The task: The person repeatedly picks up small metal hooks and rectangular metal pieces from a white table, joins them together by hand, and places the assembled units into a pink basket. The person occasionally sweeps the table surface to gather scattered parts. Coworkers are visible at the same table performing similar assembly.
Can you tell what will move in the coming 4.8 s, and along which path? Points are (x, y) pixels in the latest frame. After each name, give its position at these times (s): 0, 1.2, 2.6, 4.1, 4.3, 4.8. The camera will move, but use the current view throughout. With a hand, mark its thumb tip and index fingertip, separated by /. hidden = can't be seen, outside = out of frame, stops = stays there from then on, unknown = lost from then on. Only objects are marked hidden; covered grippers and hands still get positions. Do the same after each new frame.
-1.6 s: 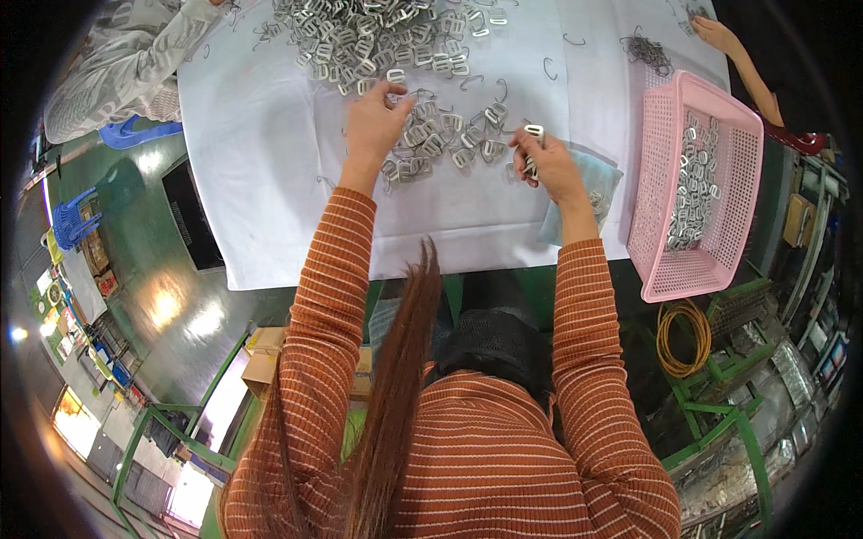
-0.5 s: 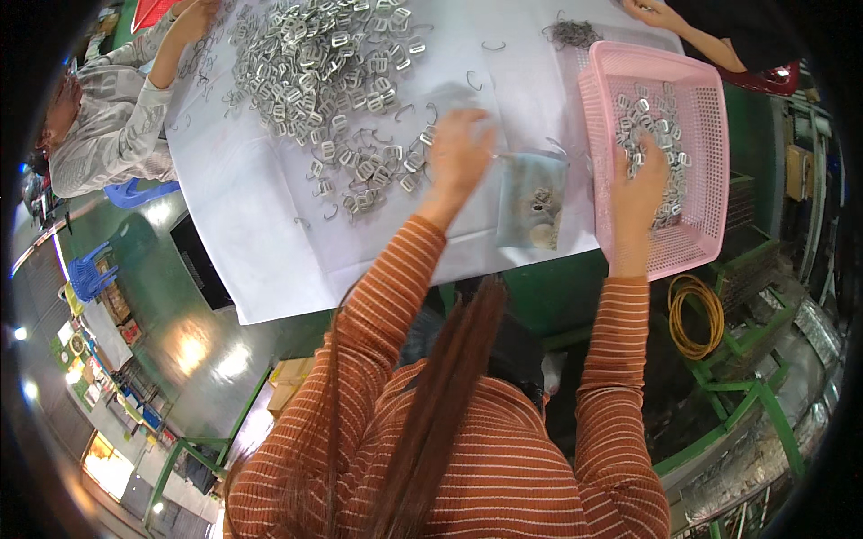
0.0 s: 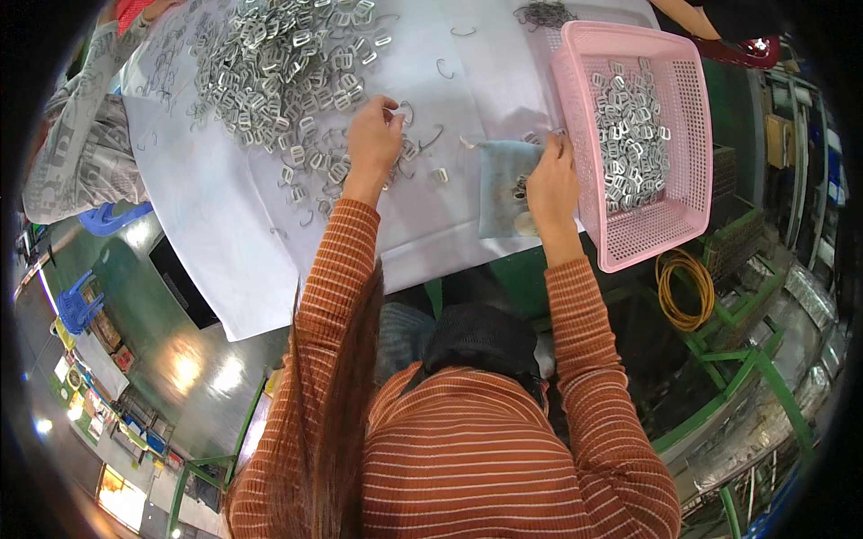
handful of silver buckles: hidden (492, 113) (471, 171) (369, 81) (379, 99) (375, 114)
left hand: (401, 117)/(394, 112) (406, 134)/(401, 131) (360, 162)/(353, 155) (330, 107)/(311, 99) (322, 124)/(310, 123) (341, 122)/(329, 118)
right hand: (535, 156)/(549, 136) (487, 117)/(496, 103) (463, 145)/(458, 147) (360, 92)/(374, 80) (363, 108)/(374, 106) (364, 125)/(384, 112)

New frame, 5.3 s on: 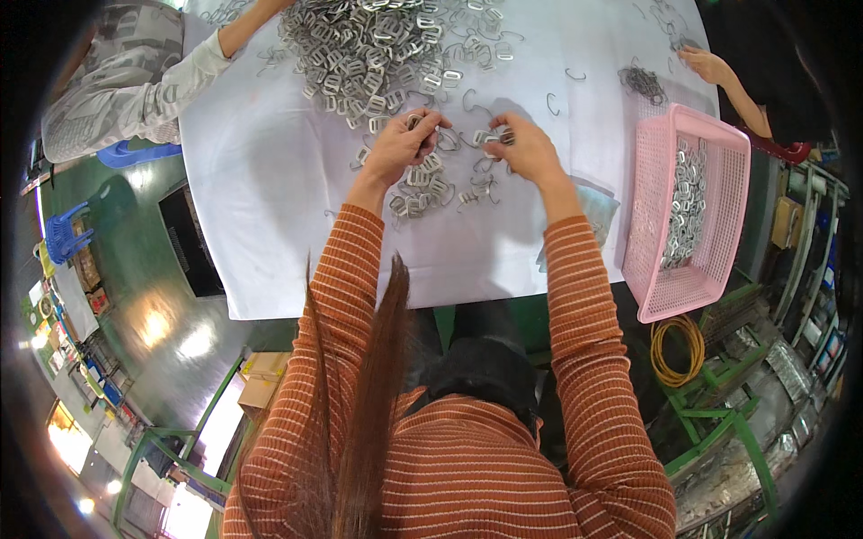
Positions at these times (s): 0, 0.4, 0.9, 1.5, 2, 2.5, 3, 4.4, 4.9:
handful of silver buckles: (502, 136) (608, 182) hidden hidden hidden hidden hidden hidden hidden
handful of silver buckles: hidden hidden hidden (349, 150) (351, 147) (360, 150) (344, 164) (370, 167) (358, 180)
left hand: (437, 116)/(446, 127) (552, 133)/(557, 146) (456, 138)/(443, 120) (360, 145)/(353, 127) (350, 141)/(359, 127) (361, 147)/(362, 127) (340, 164)/(338, 139) (373, 163)/(376, 167) (347, 163)/(361, 173)
right hand: (486, 144)/(494, 134) (597, 180)/(602, 170) (561, 152)/(564, 140) (488, 140)/(487, 131) (398, 142)/(408, 130) (404, 147)/(409, 136) (396, 124)/(408, 125) (456, 180)/(458, 164) (432, 157)/(440, 148)

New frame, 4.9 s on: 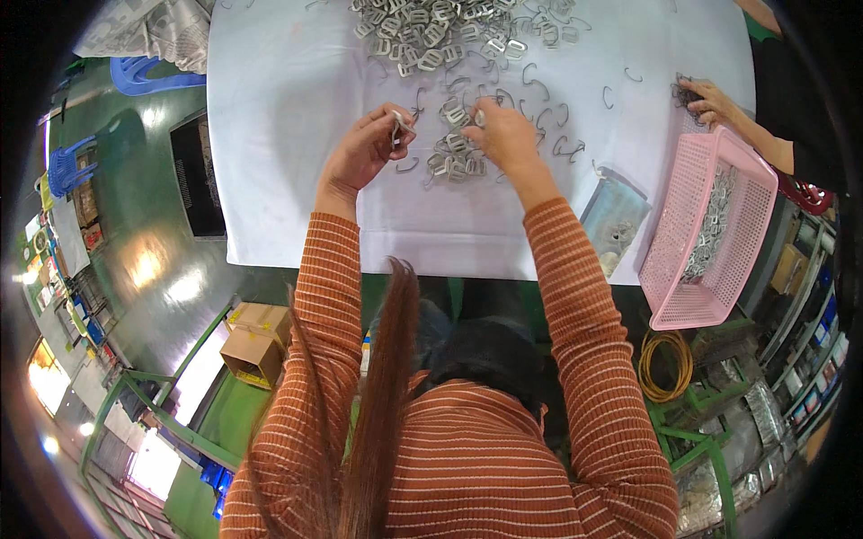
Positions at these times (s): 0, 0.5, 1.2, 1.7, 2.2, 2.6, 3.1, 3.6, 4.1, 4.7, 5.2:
handful of silver buckles: (398, 129) (412, 108) (428, 139) (438, 143) (435, 156) (418, 157) (395, 158) (428, 154) (409, 167) (438, 165) (583, 144)
handful of silver buckles: (479, 120) (575, 150) (541, 160) (599, 169) (571, 170) (595, 149) (575, 146) (574, 95) (511, 165) (556, 147) (618, 182)
left hand: (389, 110)/(402, 123) (434, 104)/(419, 96) (426, 118)/(432, 120) (455, 153)/(441, 139) (464, 162)/(460, 151) (459, 156)/(463, 143) (403, 123)/(411, 135) (425, 153)/(425, 159) (429, 162)/(427, 166) (464, 177)/(456, 174) (592, 161)/(581, 157)
right hand: (472, 123)/(481, 115) (552, 152)/(552, 153) (527, 159)/(538, 150) (578, 154)/(585, 149) (556, 177)/(558, 168) (575, 145)/(575, 153) (558, 142)/(571, 143) (566, 84)/(576, 89) (489, 145)/(484, 136) (539, 147)/(542, 146) (618, 164)/(616, 164)

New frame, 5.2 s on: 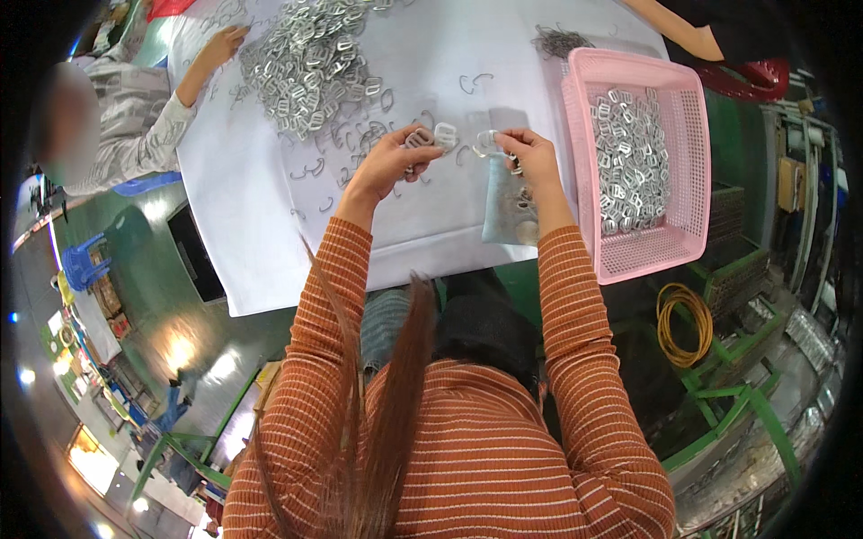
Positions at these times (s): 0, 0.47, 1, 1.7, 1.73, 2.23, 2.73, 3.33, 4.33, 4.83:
handful of silver buckles: (429, 137) (613, 108) hidden hidden hidden hidden hidden hidden hidden hidden
handful of silver buckles: (510, 155) (548, 187) (598, 177) (613, 196) (614, 197) (637, 179) hidden hidden hidden hidden
bunch of wire hooks: (353, 146) (353, 146) (353, 146) (353, 146) (353, 146) (353, 146) (353, 146) (325, 169) (266, 227) (266, 227)
clump of buckles with hooks: hidden hidden hidden hidden hidden hidden hidden hidden (321, 118) (363, 122)
left hand: (442, 148)/(433, 149) (608, 119)/(602, 107) (576, 154)/(578, 145) (602, 161)/(606, 156) (604, 162)/(609, 156) (611, 162)/(608, 161) (507, 147)/(507, 145) (313, 191)/(303, 179) (285, 146)/(275, 134) (348, 110)/(354, 106)
right hand: (501, 139)/(504, 140) (540, 163)/(538, 163) (604, 149)/(598, 149) (624, 169)/(618, 166) (626, 170)/(620, 167) (632, 183)/(635, 175) (607, 155)/(624, 135) (348, 169)/(348, 135) (369, 117)/(379, 83) (376, 104)/(382, 87)

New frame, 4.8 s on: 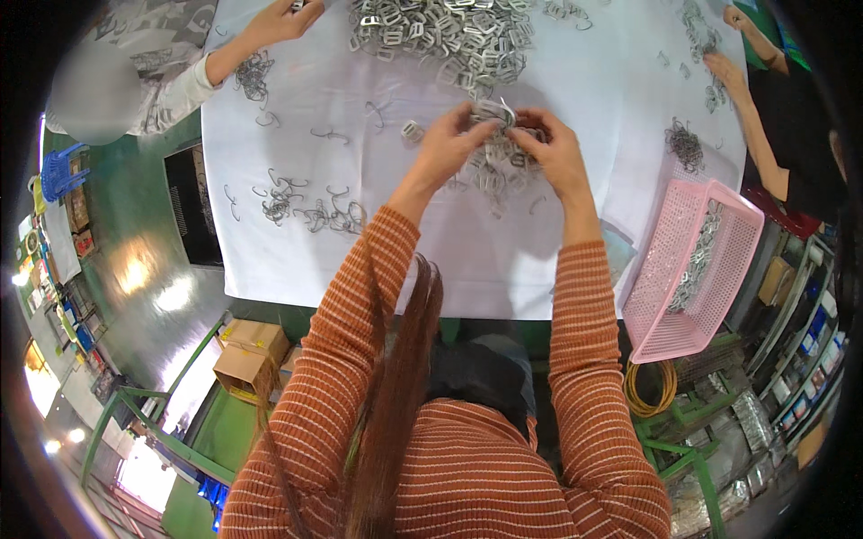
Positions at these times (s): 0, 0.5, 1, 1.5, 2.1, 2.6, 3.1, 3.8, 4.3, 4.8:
clump of buckles with hooks: (492, 137) (501, 160) (498, 184) stops
handful of silver buckles: hidden hidden (465, 145) (497, 125) (448, 132) (428, 153) (451, 123) (437, 125) (523, 166) (706, 250)
handful of silver buckles: hidden hidden hidden (607, 169) (558, 158) (536, 115) (526, 118) (564, 173) (571, 190) (722, 281)
left hand: (487, 118)/(486, 113) (479, 157)/(469, 149) (460, 120)/(471, 131) (502, 126)/(496, 132) (451, 103)/(458, 110) (437, 128)/(442, 131) (475, 127)/(460, 127) (460, 129)/(448, 120) (538, 169)/(527, 158) (704, 258)/(699, 240)
right hand: (518, 127)/(525, 107) (524, 156)/(528, 138) (528, 115)/(537, 109) (596, 140)/(595, 141) (548, 156)/(557, 154) (519, 118)/(528, 115) (519, 125)/(533, 119) (545, 164)/(547, 162) (560, 187)/(570, 189) (714, 275)/(713, 281)

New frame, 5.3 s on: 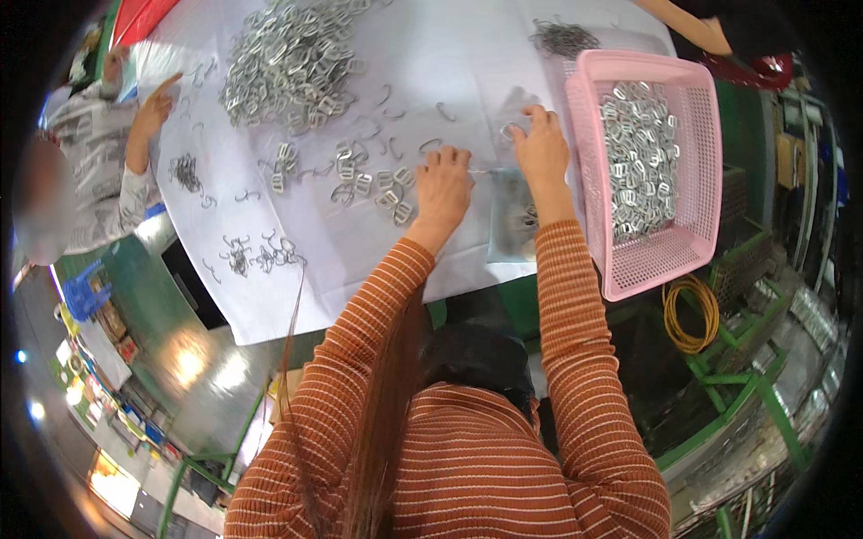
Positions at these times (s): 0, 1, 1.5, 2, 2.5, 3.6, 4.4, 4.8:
handful of silver buckles: hidden (455, 188) (471, 199) (385, 163) (396, 168) (419, 205) hidden hidden
handful of silver buckles: hidden (343, 194) (341, 204) (328, 148) (336, 155) (307, 215) hidden hidden
left hand: (470, 179)/(467, 158) (347, 195)/(344, 191) (341, 198)/(347, 196) (339, 147)/(333, 141) (348, 150)/(338, 146) (320, 188)/(319, 190) (540, 136)/(525, 109) (298, 183)/(281, 172)
right hand: (519, 127)/(525, 116) (453, 189)/(469, 179) (460, 177)/(455, 181) (359, 171)/(371, 166) (381, 176)/(389, 163) (415, 214)/(419, 202) (663, 151)/(681, 138) (300, 158)/(286, 146)

